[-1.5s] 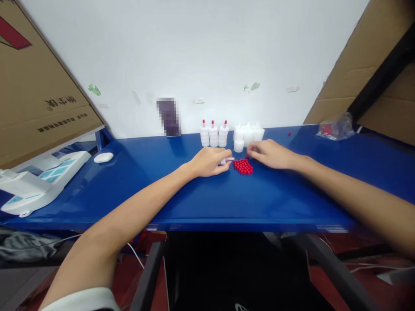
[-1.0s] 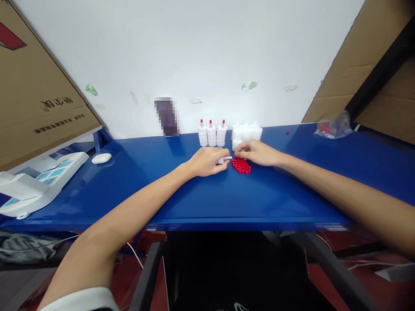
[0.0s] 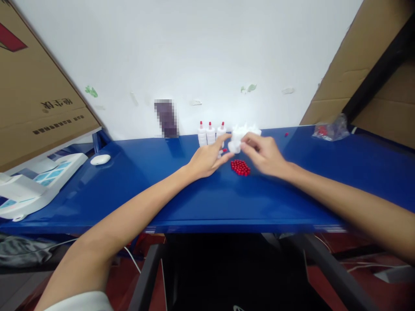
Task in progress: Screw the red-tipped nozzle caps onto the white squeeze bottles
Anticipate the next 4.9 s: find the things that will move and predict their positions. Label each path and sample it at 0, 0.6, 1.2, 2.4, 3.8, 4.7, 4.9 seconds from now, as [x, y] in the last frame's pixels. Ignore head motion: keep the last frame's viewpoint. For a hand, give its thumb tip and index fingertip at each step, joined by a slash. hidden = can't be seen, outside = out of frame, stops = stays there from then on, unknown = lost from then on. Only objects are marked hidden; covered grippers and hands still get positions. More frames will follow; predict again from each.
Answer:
white squeeze bottle: [234, 146] [237, 143] [239, 139] stops
white squeeze bottle: [219, 153] [218, 150] [225, 148] [255, 126] [247, 137] hidden hidden
left hand: [231, 153]/[229, 141] [225, 148]/[226, 146] [227, 148]/[229, 148] [230, 154]/[216, 165] [226, 160]/[231, 160] [228, 163]/[236, 157] [227, 163]/[236, 158]
right hand: [241, 144]/[243, 149] [238, 135]/[245, 140] [228, 152]/[228, 147] [251, 129]/[245, 122] [240, 133]/[238, 136] [238, 153]/[235, 157] [238, 153]/[235, 157]

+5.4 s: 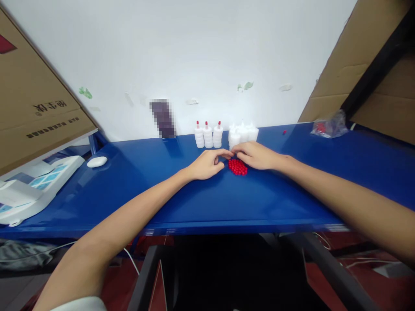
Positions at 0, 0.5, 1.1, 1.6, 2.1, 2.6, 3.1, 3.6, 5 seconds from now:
bunch of white squeeze bottles: [199, 137] [199, 136] [199, 137] [201, 150] [215, 148] [217, 157] [217, 159] [207, 146] [209, 148]
small red cap: hidden hidden hidden hidden [221, 140] [226, 151] [235, 152] [242, 153] [241, 158]
left hand: [220, 164]/[234, 157] [201, 142]/[203, 132] [201, 141]/[203, 128] [201, 138]/[200, 138] [225, 152]/[220, 143] [225, 161]/[223, 158] [224, 159]/[225, 158] [220, 144]/[211, 155] [222, 147]/[218, 152]
right hand: [236, 154]/[232, 161] [236, 154]/[228, 156] [237, 153]/[229, 154] [238, 154]/[230, 154] [236, 153]/[229, 155] [220, 156]/[227, 157] [228, 143]/[242, 154] [241, 156]/[243, 155] [244, 159]/[242, 161]

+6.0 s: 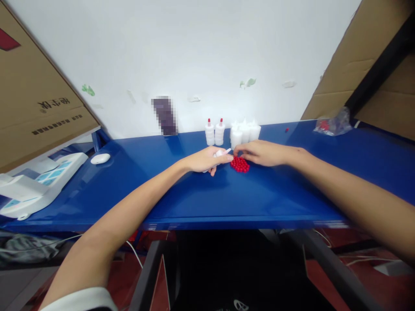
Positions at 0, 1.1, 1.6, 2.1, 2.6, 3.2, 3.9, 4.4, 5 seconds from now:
white squeeze bottle: [220, 154] [219, 153] [220, 154] [221, 154] [222, 154] [247, 141] hidden hidden hidden
left hand: [236, 158]/[227, 167] [235, 157]/[230, 164] [237, 159]/[224, 164] [237, 158]/[223, 164] [238, 159]/[228, 164] [230, 147]/[223, 160] [228, 148]/[226, 158] [234, 161]/[231, 161] [232, 158]/[227, 159]
right hand: [241, 157]/[236, 160] [238, 148]/[239, 154] [236, 156]/[238, 161] [239, 160]/[240, 167] [230, 154]/[229, 155] [253, 143]/[254, 143] [232, 152]/[232, 147] [228, 161]/[228, 162] [228, 151]/[239, 158]

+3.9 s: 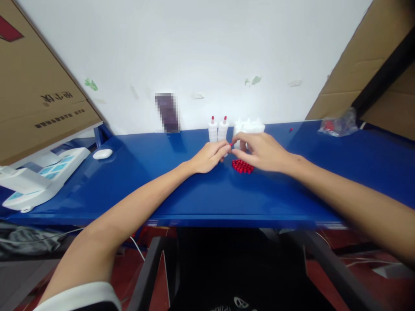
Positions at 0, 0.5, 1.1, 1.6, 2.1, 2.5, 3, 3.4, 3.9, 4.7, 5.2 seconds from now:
white squeeze bottle: hidden hidden hidden hidden hidden hidden [222, 157] [223, 160] [223, 161] [224, 159] [227, 149]
left hand: [231, 146]/[228, 156] [237, 159]/[233, 159] [235, 156]/[229, 157] [224, 155]/[229, 154] [224, 159]/[225, 160] [225, 159]/[225, 160] [228, 159]/[226, 162] [228, 162]/[227, 164] [228, 162]/[227, 165] [229, 161]/[230, 158] [234, 154]/[233, 135]
right hand: [235, 150]/[235, 145] [231, 159]/[231, 160] [231, 149]/[242, 156] [240, 134]/[254, 146] [241, 151]/[238, 152] [241, 152]/[237, 156] [244, 151]/[235, 152] [244, 154]/[235, 157] [243, 157]/[240, 163] [232, 154]/[238, 157] [237, 146]/[240, 149]

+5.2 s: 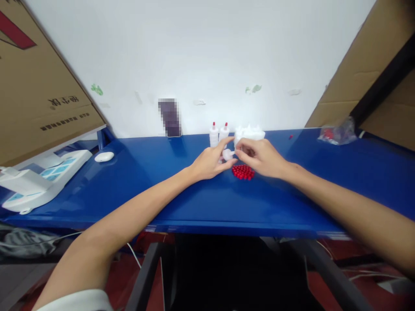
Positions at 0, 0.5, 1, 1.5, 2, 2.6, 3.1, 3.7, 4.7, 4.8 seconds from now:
bunch of white squeeze bottles: [222, 158] [211, 150] [212, 152] [224, 155] [225, 158] [221, 159] [221, 159] [221, 157] [219, 155] [217, 153]
white squeeze bottle: [228, 155] [254, 139] [251, 145] hidden hidden hidden hidden hidden hidden hidden
white squeeze bottle: hidden hidden hidden hidden hidden [221, 158] [221, 158] [222, 156] [250, 146] [249, 146]
left hand: [234, 160]/[233, 140] [216, 147]/[214, 159] [219, 148]/[215, 156] [227, 159]/[227, 156] [229, 158]/[229, 157] [227, 161]/[232, 152] [227, 161]/[232, 148] [229, 159]/[230, 149] [225, 154]/[224, 146] [222, 155]/[221, 146]
right hand: [237, 152]/[241, 155] [261, 136]/[261, 138] [251, 139]/[252, 145] [229, 155]/[236, 157] [233, 152]/[240, 158] [251, 163]/[257, 164] [257, 168]/[255, 168] [231, 159]/[230, 155] [248, 145]/[251, 154] [247, 147]/[252, 157]

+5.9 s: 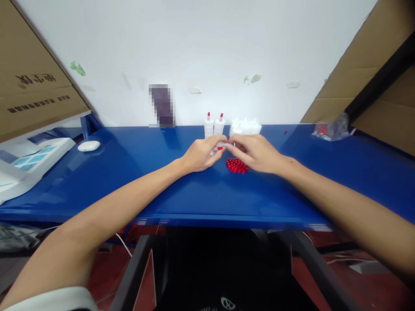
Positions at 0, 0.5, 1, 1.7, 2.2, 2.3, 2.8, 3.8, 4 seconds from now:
bunch of white squeeze bottles: [214, 151] [217, 152] [216, 155] [218, 152] [221, 152] [222, 153] [206, 144] [214, 154] [214, 154]
left hand: [222, 150]/[226, 142] [227, 151]/[228, 150] [225, 155]/[220, 159] [224, 153]/[223, 153] [227, 151]/[221, 153] [229, 151]/[222, 153] [216, 141]/[207, 149] [221, 154]/[212, 159] [221, 154]/[213, 159]
right hand: [230, 148]/[232, 151] [257, 129]/[256, 133] [252, 131]/[251, 136] [225, 149]/[231, 154] [226, 145]/[236, 156] [226, 143]/[237, 156] [244, 150]/[254, 155] [245, 156]/[252, 162] [244, 155]/[252, 162]

